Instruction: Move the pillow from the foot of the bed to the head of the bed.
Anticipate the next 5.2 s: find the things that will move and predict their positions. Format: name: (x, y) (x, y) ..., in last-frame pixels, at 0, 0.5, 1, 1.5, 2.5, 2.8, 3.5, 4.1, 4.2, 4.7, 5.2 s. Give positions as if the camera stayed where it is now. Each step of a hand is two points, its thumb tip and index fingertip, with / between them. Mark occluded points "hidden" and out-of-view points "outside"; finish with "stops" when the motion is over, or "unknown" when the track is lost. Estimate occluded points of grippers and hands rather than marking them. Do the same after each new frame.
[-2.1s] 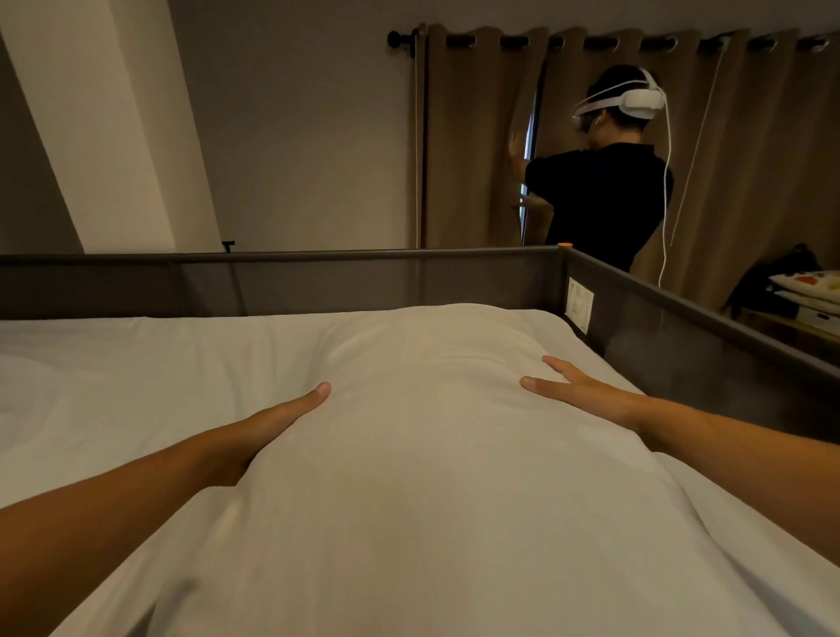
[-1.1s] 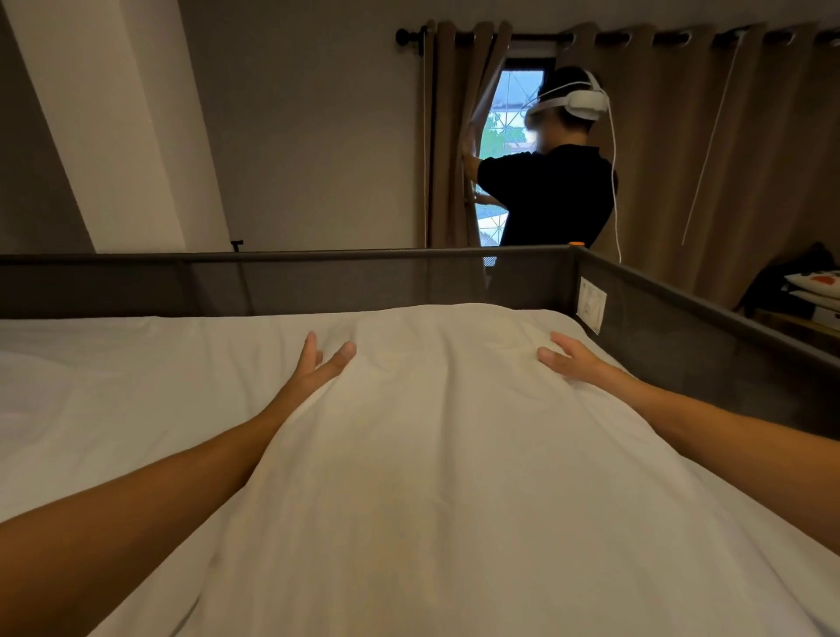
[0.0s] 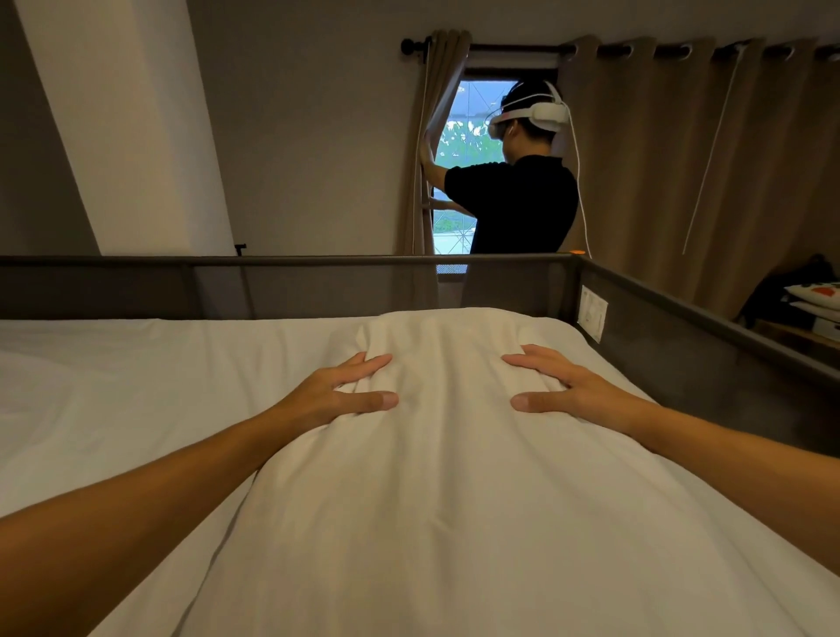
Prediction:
white pillow: (453, 453) (440, 391) (370, 280) (136, 324) hidden hidden hidden hidden hidden hidden hidden
left hand: (398, 396)/(394, 354) (391, 331)/(391, 277) (287, 111)/(280, 48) outside unknown
right hand: (512, 397)/(498, 353) (509, 333)/(492, 273) (465, 135)/(446, 54) (204, 36)/outside unknown

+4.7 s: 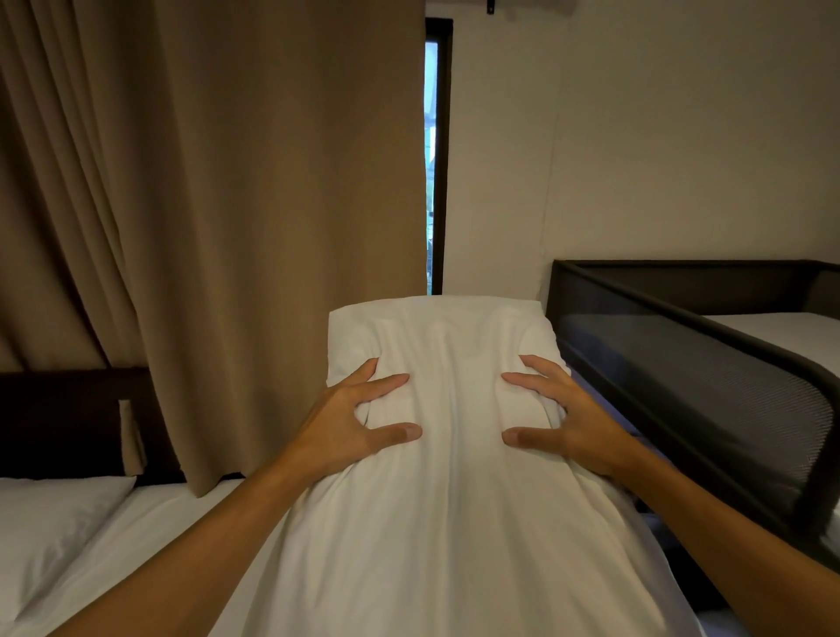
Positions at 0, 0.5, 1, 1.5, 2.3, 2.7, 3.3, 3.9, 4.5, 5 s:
white pillow: (455, 475) (470, 425) (482, 391) (493, 340) (526, 262) (571, 249) (648, 252) (690, 246) (722, 263) (723, 294)
left hand: (419, 432)/(410, 371) (445, 377)/(438, 336) (462, 347)/(456, 311) (471, 299)/(468, 270) (498, 216)/(503, 188) (546, 199)/(556, 178) (628, 191)/(642, 178) (662, 188)/(684, 184) (699, 204)/(721, 199) (715, 236)/(733, 228)
right hand: (506, 433)/(505, 371) (510, 382)/(509, 340) (520, 352)/(518, 317) (522, 307)/(524, 277) (546, 219)/(554, 189) (597, 202)/(609, 177) (689, 192)/(699, 176) (724, 186)/(740, 179) (750, 205)/(770, 199) (754, 242)/(782, 236)

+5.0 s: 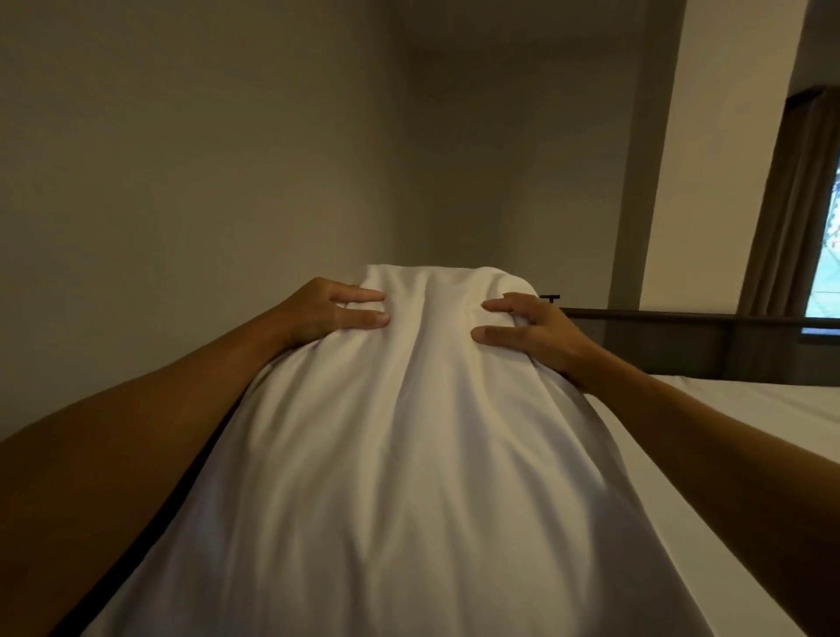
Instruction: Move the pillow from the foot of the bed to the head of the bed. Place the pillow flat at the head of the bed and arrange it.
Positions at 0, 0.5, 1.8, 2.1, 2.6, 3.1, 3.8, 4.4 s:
white pillow: (423, 427) (417, 445) (409, 462) (411, 469) stops
left hand: (388, 322)/(390, 296) (373, 365)/(382, 345) (353, 386)/(363, 372) (360, 346)/(356, 333) (401, 368)/(406, 359) (343, 361)/(341, 354) (326, 386)/(333, 370) (318, 418)/(326, 396)
right hand: (476, 329)/(481, 303) (449, 371)/(461, 351) (439, 387)/(452, 375) (458, 364)/(481, 353) (422, 370)/(433, 371) (461, 379)/(480, 371) (459, 412)/(474, 405) (441, 451)/(464, 426)

